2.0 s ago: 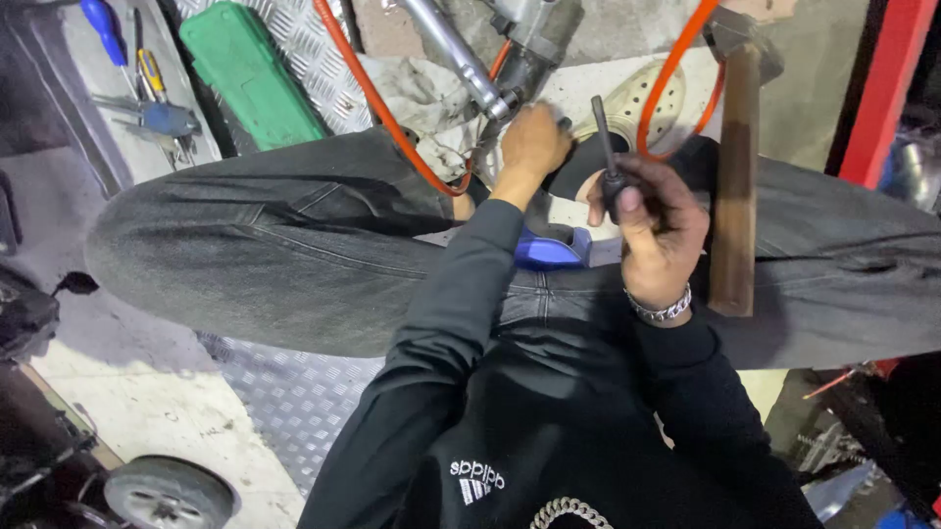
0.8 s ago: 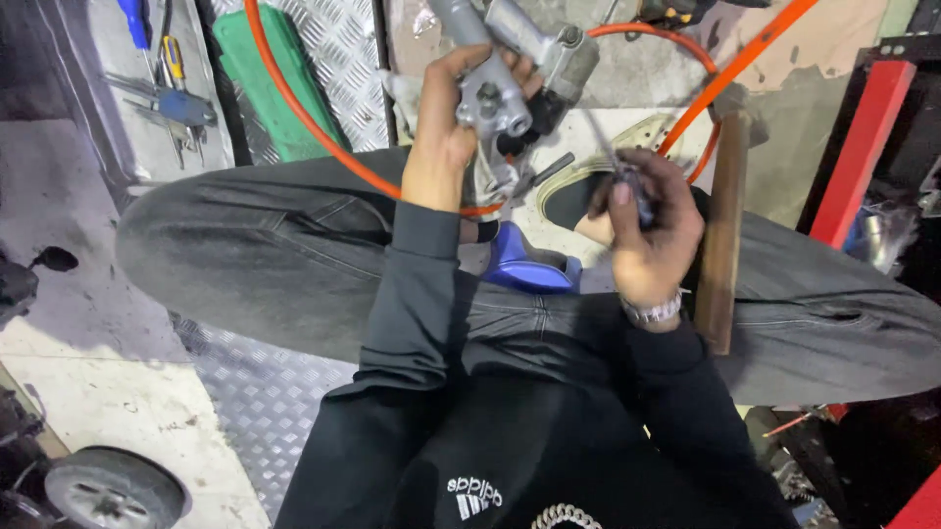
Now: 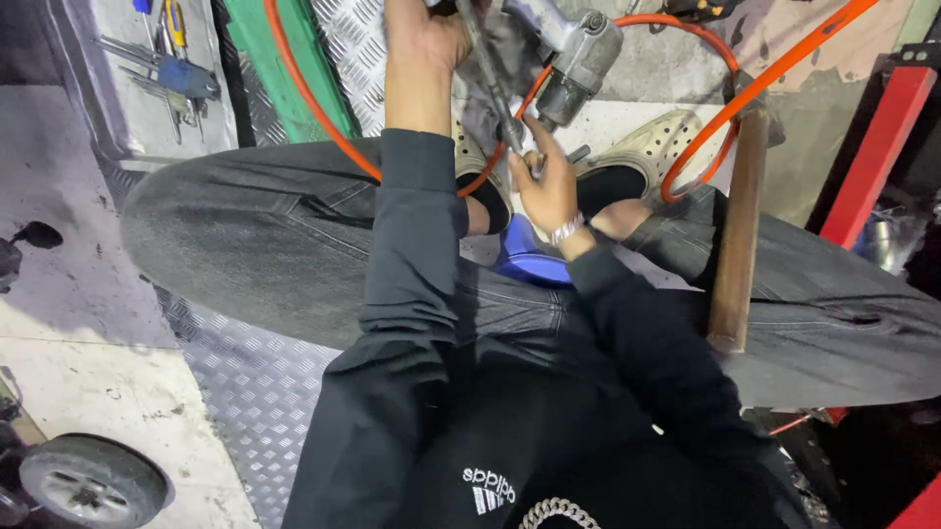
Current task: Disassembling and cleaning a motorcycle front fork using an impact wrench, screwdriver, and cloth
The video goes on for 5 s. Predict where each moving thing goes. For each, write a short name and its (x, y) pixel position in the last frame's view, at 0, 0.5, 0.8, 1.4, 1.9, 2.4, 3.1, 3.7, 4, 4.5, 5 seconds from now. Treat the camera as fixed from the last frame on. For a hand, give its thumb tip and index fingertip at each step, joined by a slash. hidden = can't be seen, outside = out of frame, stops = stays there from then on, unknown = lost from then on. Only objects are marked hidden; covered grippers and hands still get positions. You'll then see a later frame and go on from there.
silver fork leg with axle bolt: (452, 0) outside outside outside (343, 26) (325, 68) (302, 73) outside (251, 64) (242, 67) (310, 82)
black socket with long hex bit: hidden hidden hidden (518, 96) (467, 219) (436, 232) (522, 175) (555, 241) (558, 197) (563, 114) (701, 104)
white cloth rag: (493, 96) (460, 66) (440, 61) (332, 144) (155, 271) (246, 257) (194, 221) (248, 138) (374, 202) (373, 203) (376, 232)
right hand: (509, 156)/(527, 115) (487, 108)/(496, 103) (518, 97)/(518, 93) (469, 97)/(469, 97) (439, 211)/(435, 199) (428, 246)/(399, 179) (512, 193)/(522, 136) (575, 252)/(561, 225) (609, 85)/(605, 62) (579, 128)/(570, 108) (731, 110)/(693, 90)

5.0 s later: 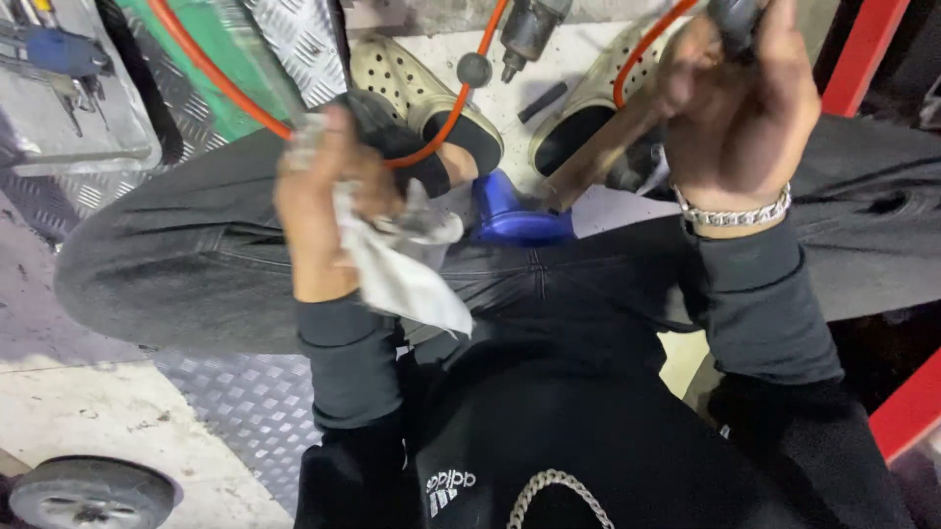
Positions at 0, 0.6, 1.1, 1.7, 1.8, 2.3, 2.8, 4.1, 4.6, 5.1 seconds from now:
silver fork leg with axle bolt: (257, 51) (414, 10) (397, 9) outside outside outside outside (295, 11) (373, 51) outside
black socket with long hex bit: (734, 21) (608, 22) (499, 32) (460, 27) (422, 25) outside outside (328, 50) (427, 97) outside
white cloth rag: (397, 264) (455, 270) (439, 274) (407, 269) (401, 282) (391, 282) (393, 285) (372, 282) (410, 287) (438, 257)
gray pneumatic impact wrench: (532, 21) (532, 21) (532, 21) (532, 21) (532, 21) (532, 21) (532, 21) outside outside outside
left hand: (350, 120)/(351, 160) (471, 160)/(453, 222) (451, 167)/(436, 221) (414, 150)/(425, 177) (400, 148)/(405, 212) (382, 139)/(386, 227) (374, 132)/(379, 223) (356, 156)/(363, 232) (397, 172)/(391, 222) (391, 130)/(415, 202)
right hand: (773, 26)/(723, 4) (596, 11)/outside (479, 51)/(509, 31) (441, 29)/(447, 7) (388, 33)/outside (330, 15)/outside (332, 7)/outside outside outside (912, 13)/outside

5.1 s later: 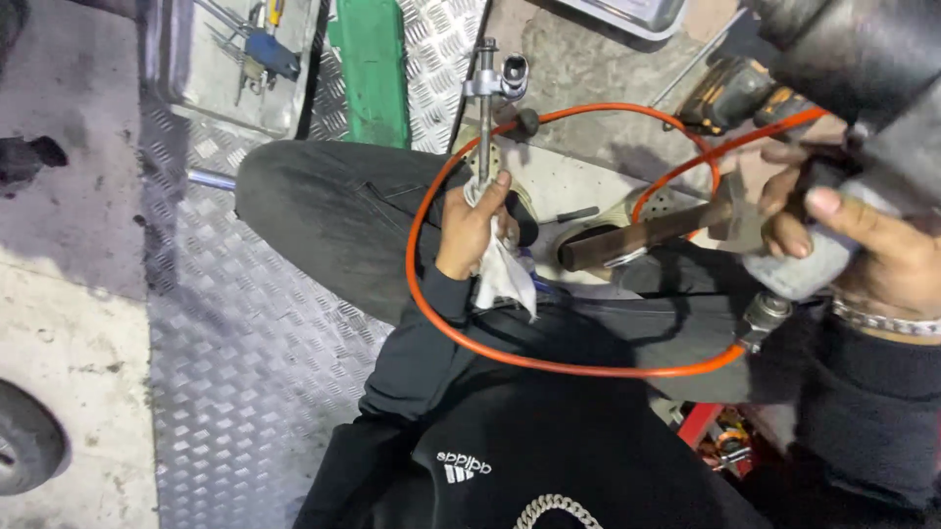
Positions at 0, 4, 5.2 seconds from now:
silver fork leg with axle bolt: (493, 82) (525, 76) (534, 65)
black socket with long hex bit: (515, 71) (614, 140) (603, 29)
white cloth rag: (501, 272) (539, 260) (555, 243)
gray pneumatic impact wrench: (868, 96) (774, 236) (778, 98)
left hand: (509, 177)/(501, 229) (565, 181)/(553, 199) (567, 150)/(536, 184)
right hand: (815, 206)/(769, 180) (816, 301)/(813, 335) (723, 166)/(739, 133)

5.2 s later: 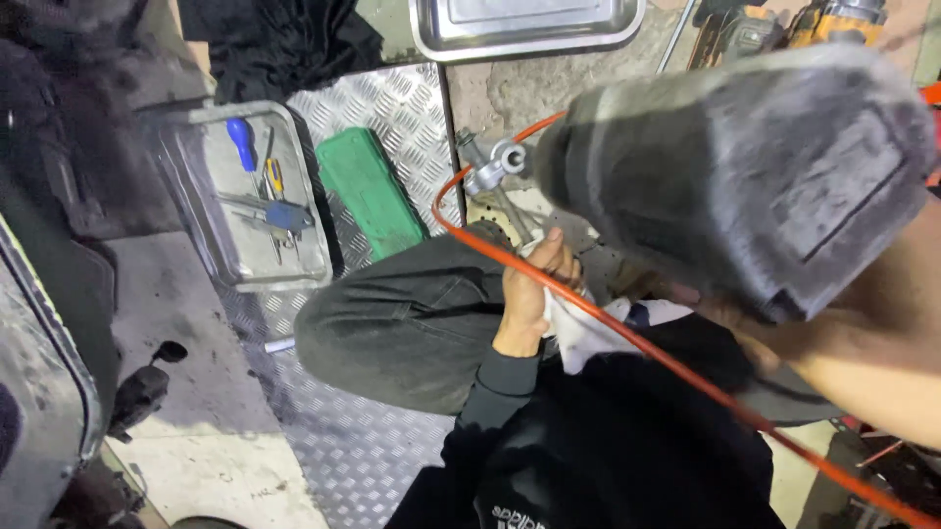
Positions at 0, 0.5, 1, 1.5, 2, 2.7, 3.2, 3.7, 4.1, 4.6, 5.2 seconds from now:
silver fork leg with axle bolt: (493, 166) (494, 163) (502, 171) (505, 177) (494, 187) (503, 197) (512, 195) (512, 208) (461, 215) (470, 207) (490, 198)
black socket with long hex bit: (531, 157) (545, 163) (558, 168) (569, 173) (565, 205) (594, 253) (566, 232) (551, 248) (592, 221) (611, 220) (605, 220)
white cloth rag: (581, 326) (581, 329) (589, 335) (590, 340) (563, 353) (567, 361) (571, 361) (562, 363) (532, 354) (535, 349) (540, 349)
gray pneumatic impact wrench: (743, 176) (750, 170) (758, 163) (783, 183) (822, 201) (583, 192) (518, 202) stops
left hand: (557, 230)/(540, 272) (561, 240)/(542, 279) (567, 231)/(550, 274) (576, 242)/(556, 288) (548, 259)/(534, 301) (561, 279)/(549, 315) (564, 276)/(554, 311) (549, 281)/(557, 295) (499, 270)/(491, 309) (514, 261)/(520, 307) (527, 260)/(527, 307)

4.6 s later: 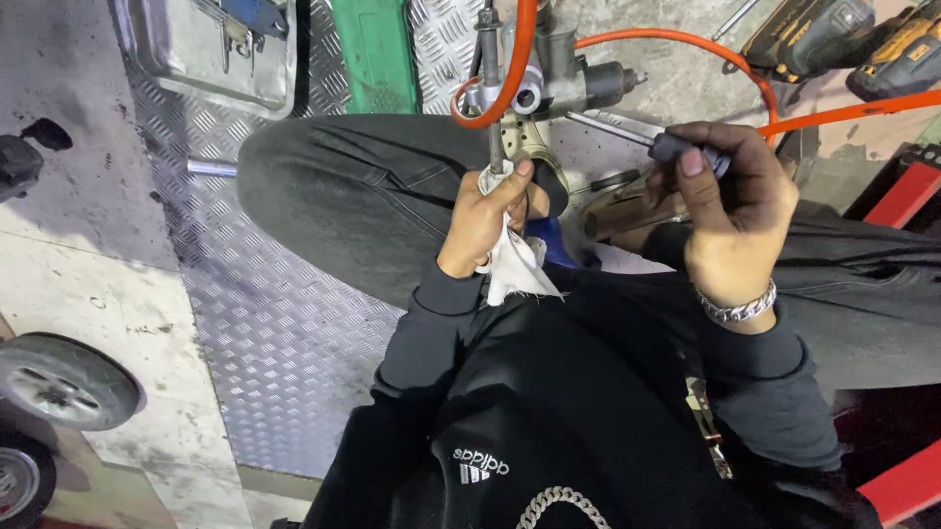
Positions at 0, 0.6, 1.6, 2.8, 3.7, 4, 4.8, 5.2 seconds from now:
silver fork leg with axle bolt: (503, 81) (534, 77) (542, 84) (553, 83) (541, 70) (572, 76) (595, 97) (589, 98)
black socket with long hex bit: (669, 148) (658, 148) (664, 151) (609, 141) (610, 138) (670, 192) (648, 171) (662, 191)
white cloth rag: (515, 264) (522, 266) (527, 263) (532, 264) (534, 264) (549, 271) (552, 277) (554, 279)
left hand: (528, 164)/(513, 217) (547, 166)/(524, 218) (550, 162)/(529, 218) (556, 161)/(530, 210) (565, 168)/(541, 219) (593, 192)/(569, 220) (605, 202)/(571, 234) (605, 207)/(567, 234)
right hand: (687, 149)/(684, 139) (675, 151)/(674, 140) (679, 155)/(680, 144) (586, 144)/(630, 150) (624, 159)/(636, 147) (649, 164)/(659, 200) (659, 213)/(671, 190) (648, 204)/(650, 215)

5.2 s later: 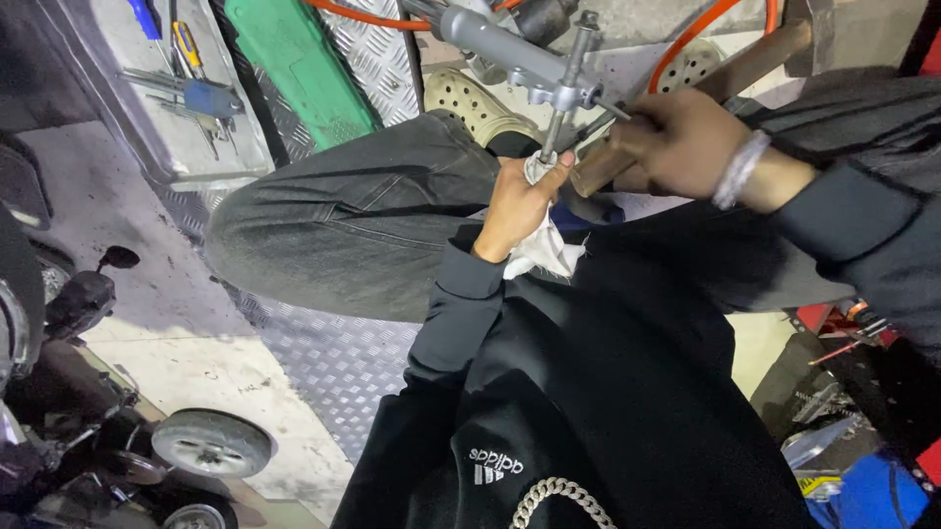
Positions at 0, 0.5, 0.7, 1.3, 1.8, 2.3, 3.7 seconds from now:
silver fork leg with axle bolt: (512, 51) (509, 51) (506, 52) (503, 53) (511, 51) (512, 50) (531, 56)
black socket with long hex bit: (625, 118) (611, 112) (604, 110) (622, 113) (633, 131) hidden hidden
white cloth rag: (543, 247) (540, 251) (536, 252) (534, 251) (547, 244) (527, 246) (442, 278)
left hand: (570, 156)/(542, 197) (567, 157)/(538, 201) (563, 157)/(535, 201) (565, 160)/(541, 200) (572, 169)/(553, 180) (566, 169)/(546, 182) (476, 238)/(437, 234)
right hand: (613, 138)/(623, 147) (610, 123)/(617, 141) (617, 154)/(641, 122) (623, 156)/(634, 114) (606, 145)/(619, 110) (599, 127)/(615, 120) (591, 118)/(606, 116)

